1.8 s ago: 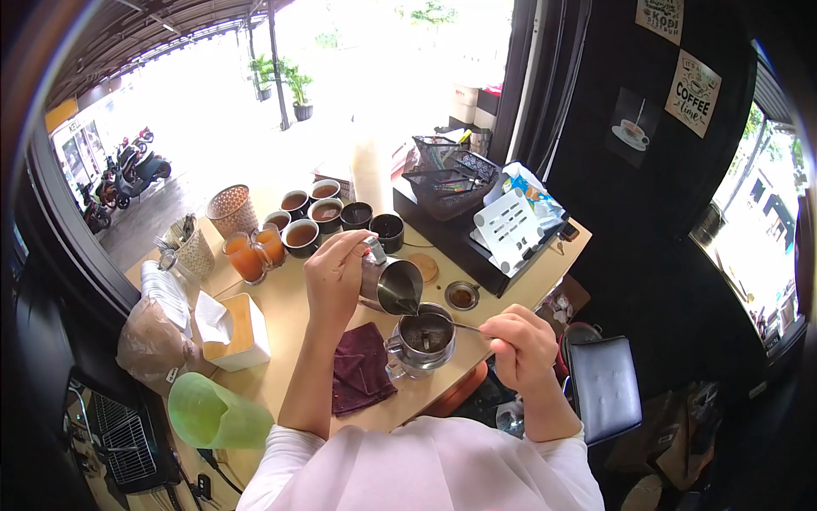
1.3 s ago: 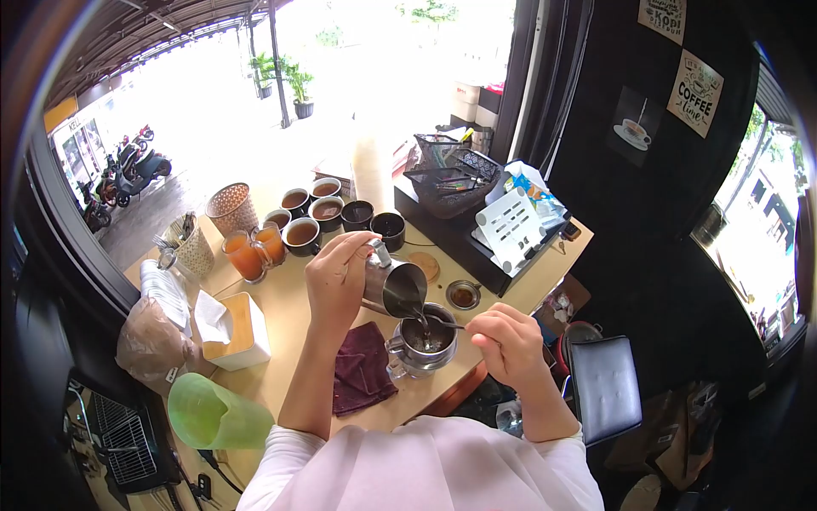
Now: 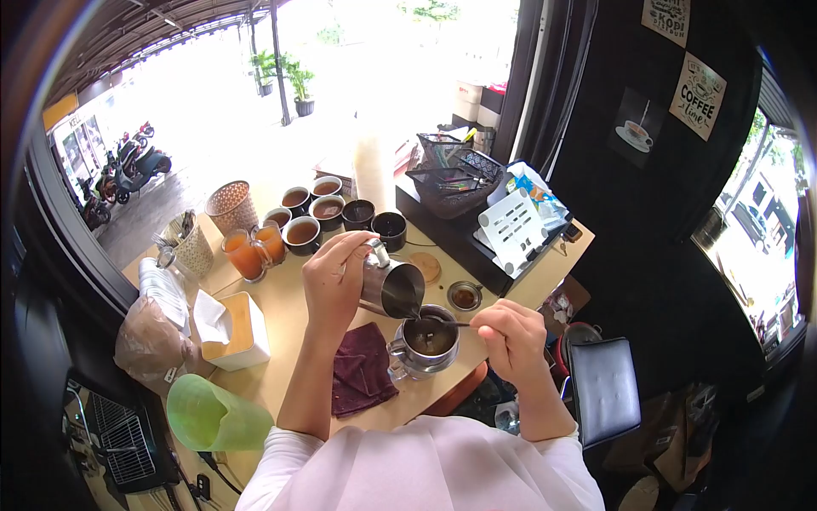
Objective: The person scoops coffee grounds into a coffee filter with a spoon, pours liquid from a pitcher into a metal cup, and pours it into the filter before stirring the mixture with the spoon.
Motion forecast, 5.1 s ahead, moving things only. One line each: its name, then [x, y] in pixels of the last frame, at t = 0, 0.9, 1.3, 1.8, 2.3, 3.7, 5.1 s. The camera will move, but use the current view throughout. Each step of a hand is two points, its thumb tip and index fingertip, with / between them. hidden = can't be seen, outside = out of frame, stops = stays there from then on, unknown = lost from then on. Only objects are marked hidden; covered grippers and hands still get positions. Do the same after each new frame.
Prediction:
stainless steel pitcher: hidden [384, 287] [373, 290] [372, 288] hidden [389, 294] [409, 330]
right hand: [468, 327]/[477, 323] [466, 327]/[475, 323] [467, 323]/[475, 321] [472, 320]/[479, 319] stops

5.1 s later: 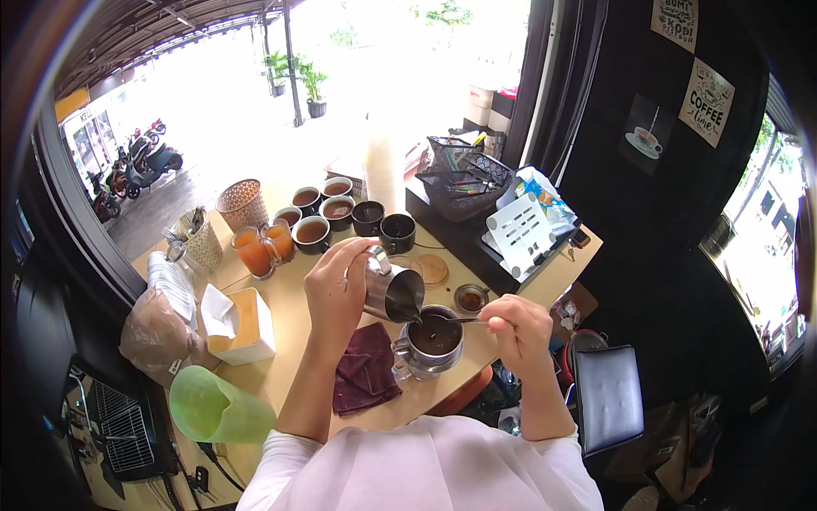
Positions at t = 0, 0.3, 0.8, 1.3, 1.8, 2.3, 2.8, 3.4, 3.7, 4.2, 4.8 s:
stainless steel pitcher: [394, 293] [391, 288] [376, 279] [344, 283] [347, 291] [344, 283] stops
left hand: [364, 251]/[370, 241] [363, 250]/[368, 239] [347, 245]/[355, 237] [329, 256]/[335, 259] [342, 270]/[342, 268] [326, 267]/[331, 258] [392, 302]/[399, 262] [427, 362]/[445, 277] [428, 362]/[443, 276] [435, 367]/[442, 298] [437, 364]/[441, 308]
right hand: [480, 316]/[487, 315] [480, 313]/[486, 313] [482, 313]/[488, 313] [480, 316]/[488, 316] [480, 316]/[487, 317] [486, 314]/[487, 311] [485, 314]/[476, 310] [496, 310]/[484, 306] [501, 302]/[486, 301] [512, 301]/[494, 302] [491, 327]/[484, 323]

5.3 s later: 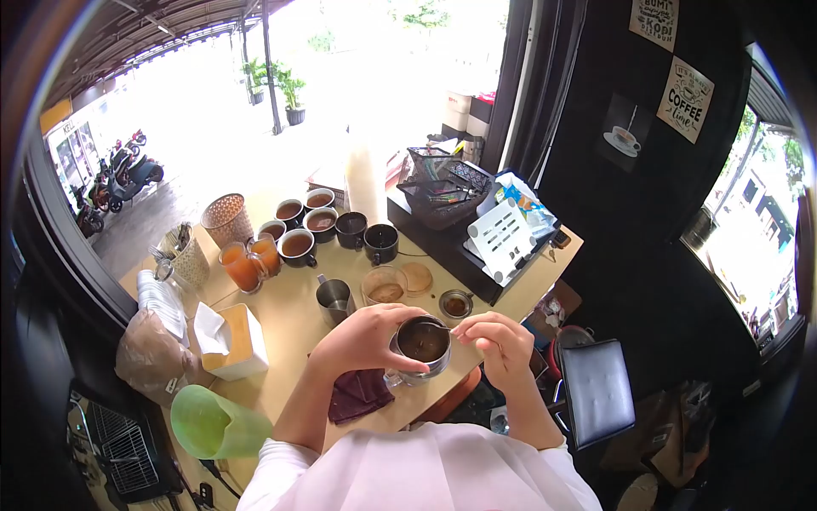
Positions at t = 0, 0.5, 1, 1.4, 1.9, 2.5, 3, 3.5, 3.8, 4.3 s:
metal spoon: [449, 330] [448, 329] [447, 328] [448, 332] [448, 332] [447, 328] [447, 327] [447, 329] [453, 325] [478, 313]
left hand: [425, 370]/[427, 319] [426, 370]/[428, 320] [425, 370]/[427, 320] [425, 369]/[427, 318] [425, 368]/[427, 317] [424, 367]/[428, 315] [425, 366]/[427, 315] [425, 368]/[427, 316] [425, 368]/[425, 316] [413, 346]/[417, 304]
right hand: [474, 337]/[470, 332] [475, 335]/[471, 332] [475, 334]/[470, 330] [476, 334]/[471, 330] [477, 335]/[471, 331] [476, 336]/[472, 330] [477, 334]/[471, 329] [480, 335]/[473, 330] [489, 337]/[477, 329] [560, 298]/[535, 302]

